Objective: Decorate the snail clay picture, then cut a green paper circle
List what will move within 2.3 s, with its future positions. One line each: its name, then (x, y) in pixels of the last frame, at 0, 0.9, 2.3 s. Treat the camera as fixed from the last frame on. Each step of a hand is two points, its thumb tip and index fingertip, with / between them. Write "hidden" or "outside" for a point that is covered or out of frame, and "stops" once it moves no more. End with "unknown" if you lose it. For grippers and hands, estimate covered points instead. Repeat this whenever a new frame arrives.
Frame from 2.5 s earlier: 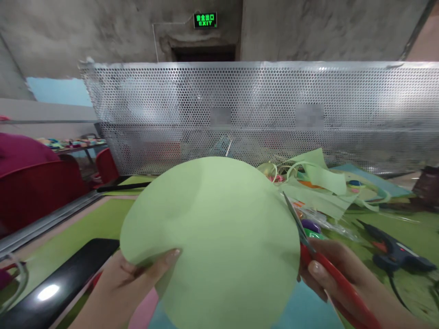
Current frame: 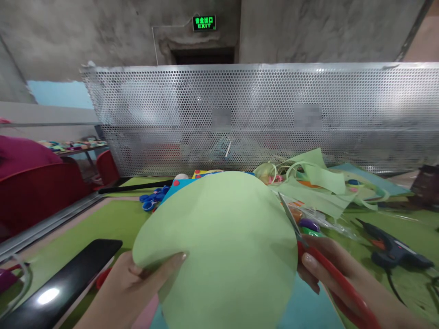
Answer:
right hand: (300, 250)/(289, 248) (293, 246)/(293, 263) (292, 249)/(311, 274)

